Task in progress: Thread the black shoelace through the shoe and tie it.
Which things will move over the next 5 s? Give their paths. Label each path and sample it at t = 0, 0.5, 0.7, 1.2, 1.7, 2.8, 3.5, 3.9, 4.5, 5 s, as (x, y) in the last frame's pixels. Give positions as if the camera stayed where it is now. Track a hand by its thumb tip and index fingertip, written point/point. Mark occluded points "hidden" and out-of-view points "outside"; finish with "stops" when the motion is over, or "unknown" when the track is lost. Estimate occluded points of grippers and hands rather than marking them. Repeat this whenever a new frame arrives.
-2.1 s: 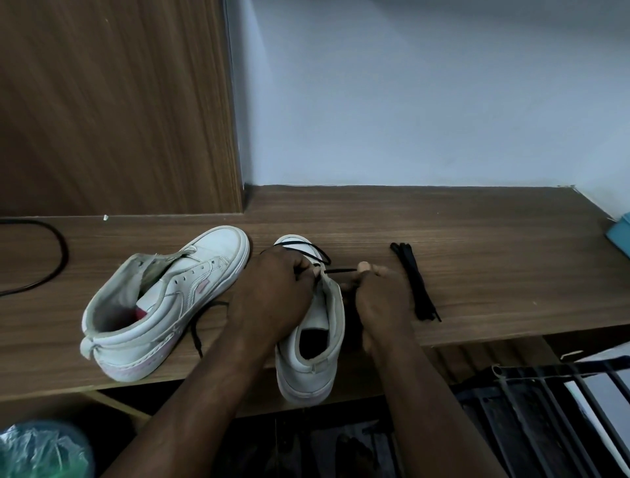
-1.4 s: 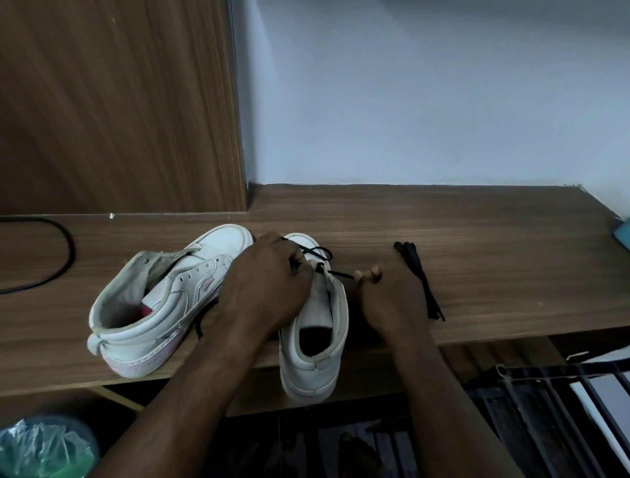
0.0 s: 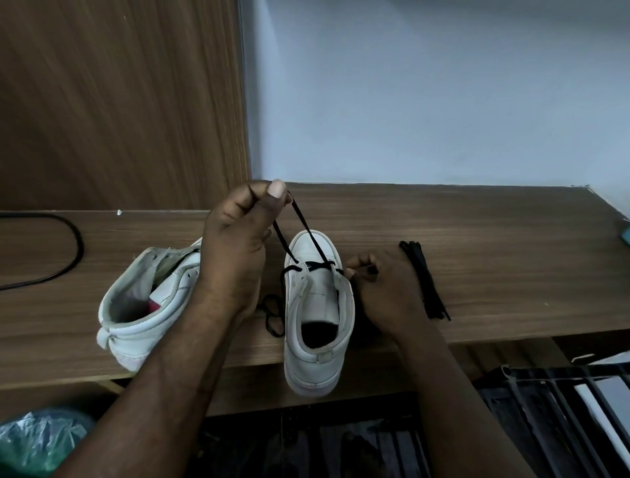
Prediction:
left hand: (281, 182)/(288, 197) (296, 205)/(294, 214) (291, 200)/(292, 212) (309, 211)/(304, 232) (313, 235)/(306, 249) (308, 249)/(310, 259) (303, 256)/(292, 267) (295, 261)/(287, 277) (294, 264)/(289, 274) (293, 264)/(299, 257)
right hand: (346, 269)/(347, 271) (356, 282)/(360, 291) (340, 265)/(341, 267) (352, 268)/(355, 267) (355, 277)/(354, 270) (360, 275)/(361, 280) (346, 268)/(347, 283) (347, 258)/(348, 272) (342, 276)/(345, 270) (349, 271)/(346, 268)

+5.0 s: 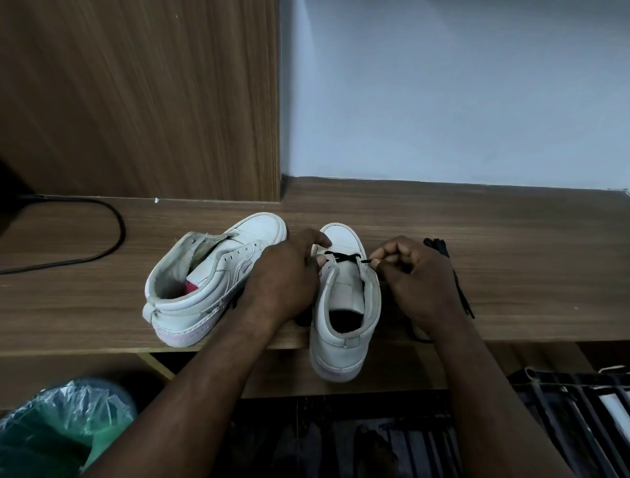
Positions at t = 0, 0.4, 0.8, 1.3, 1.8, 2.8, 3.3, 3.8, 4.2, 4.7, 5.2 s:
loose black shoelace: (345, 257) (348, 257) (354, 258) (356, 257) (355, 258) (348, 258) (349, 258) (353, 264) (356, 255) (381, 239) (384, 221)
left hand: (321, 253)/(327, 247) (317, 255)/(342, 245) (325, 262)/(350, 252) (330, 266)/(355, 255) (331, 265)/(355, 254) (321, 256)/(336, 247) (314, 257)/(340, 248) (320, 261)/(322, 251) (347, 249)/(325, 241) (353, 241)/(355, 236) (378, 229)/(379, 231)
right hand: (375, 263)/(373, 260) (375, 265)/(370, 257) (360, 258)/(365, 259) (369, 263)/(367, 264) (366, 266)/(368, 262) (366, 262)/(367, 264) (367, 263)/(368, 270) (382, 251)/(382, 258) (378, 248)/(379, 247) (404, 226)/(399, 215) (401, 221)/(403, 213)

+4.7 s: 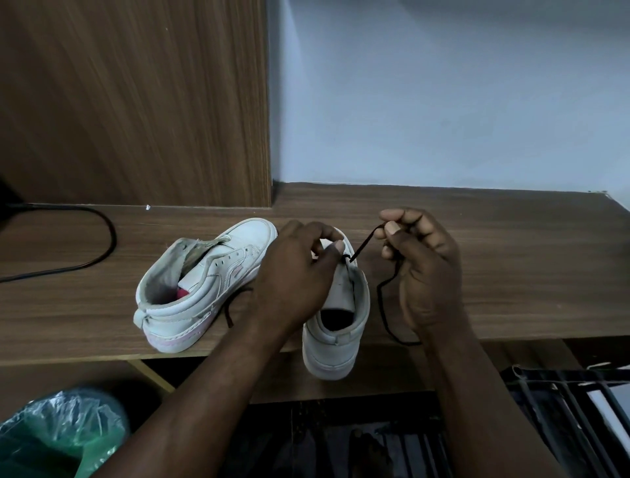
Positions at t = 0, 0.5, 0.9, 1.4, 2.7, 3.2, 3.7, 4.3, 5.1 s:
loose black shoelace: (367, 240) (369, 223) (359, 208) (348, 201) (346, 232) (358, 236) (353, 235) (359, 238) (348, 257)
left hand: (341, 243)/(343, 238) (364, 230)/(365, 233) (344, 213)/(343, 209) (312, 201)/(319, 200) (304, 223)/(299, 240) (353, 239)/(355, 237) (314, 240)/(307, 246) (345, 242)/(347, 252) (319, 256)/(303, 274)
right hand: (389, 227)/(384, 217) (385, 223)/(386, 215) (388, 216)/(383, 204) (398, 210)/(396, 194) (408, 235)/(419, 229) (365, 222)/(373, 214) (397, 226)/(413, 222) (383, 224)/(387, 217) (391, 215)/(392, 212)

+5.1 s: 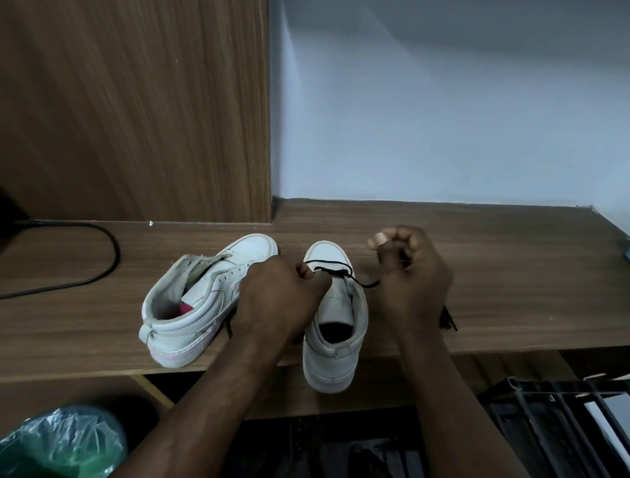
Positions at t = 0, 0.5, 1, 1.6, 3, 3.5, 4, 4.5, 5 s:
loose black shoelace: (345, 274) (315, 264) (313, 265) (308, 265) (305, 266) (304, 269) (310, 266) (312, 268) (321, 268)
left hand: (318, 273)/(303, 291) (293, 274)/(292, 295) (286, 285)/(314, 286) (285, 284)/(304, 287) (291, 285)/(301, 288) (265, 280)/(283, 279) (300, 277)/(299, 295) (295, 278)/(295, 279) (286, 309)/(275, 315)
right hand: (386, 235)/(387, 231) (324, 264)/(325, 265) (322, 271)/(318, 269) (317, 279)/(308, 278) (316, 282)/(309, 281) (317, 282)/(314, 278) (322, 280)/(318, 274) (332, 274)/(324, 266) (351, 268)/(340, 254)

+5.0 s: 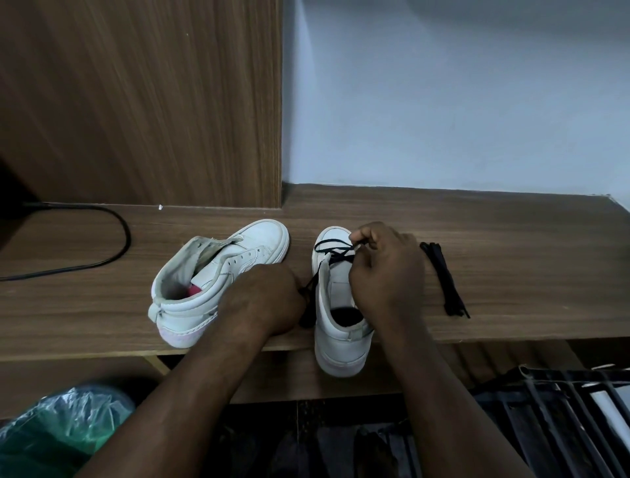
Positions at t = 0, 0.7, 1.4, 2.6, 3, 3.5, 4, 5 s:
left hand: (299, 293)/(289, 299) (301, 284)/(295, 289) (313, 271)/(308, 277) (312, 267)/(307, 276) (315, 271)/(305, 281) (307, 285)/(298, 290) (311, 277)/(297, 289) (318, 234)/(318, 248)
right hand: (367, 252)/(355, 238) (372, 241)/(362, 227) (376, 238)/(368, 218) (356, 244)/(351, 244) (366, 241)/(362, 241) (354, 257)/(349, 247) (356, 271)/(347, 248) (346, 244)/(340, 246)

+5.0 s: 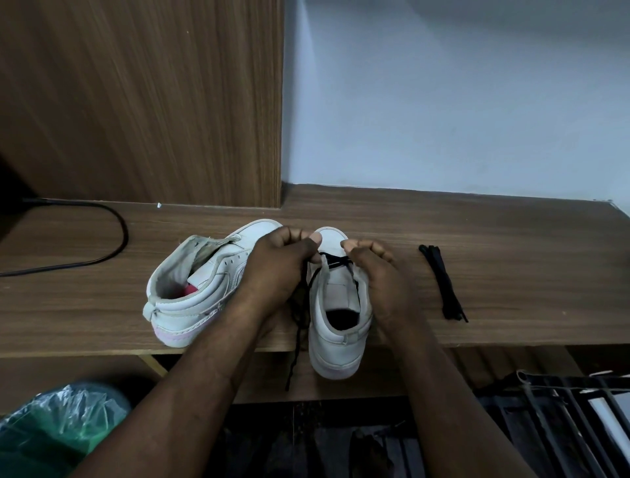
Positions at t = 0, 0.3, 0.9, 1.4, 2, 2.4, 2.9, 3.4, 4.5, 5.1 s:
loose black shoelace: (332, 261) (317, 263) (353, 246) (362, 243) (364, 239) (356, 240) (352, 252) (350, 247) (354, 251) (355, 250)
left hand: (317, 235)/(316, 249) (326, 229)/(330, 216) (312, 229)/(305, 197) (338, 236)/(342, 251) (348, 241)/(342, 253) (317, 232)/(318, 237) (338, 238)/(338, 242) (316, 240)/(319, 242) (297, 248)/(302, 246) (318, 233)/(320, 230)
right hand: (345, 246)/(339, 248) (327, 255)/(324, 242) (394, 226)/(390, 230) (404, 218)/(393, 220) (412, 219)/(399, 226) (435, 228)/(425, 236) (388, 228)/(408, 218) (387, 227)/(378, 245) (423, 230)/(417, 233) (409, 238)/(416, 232)

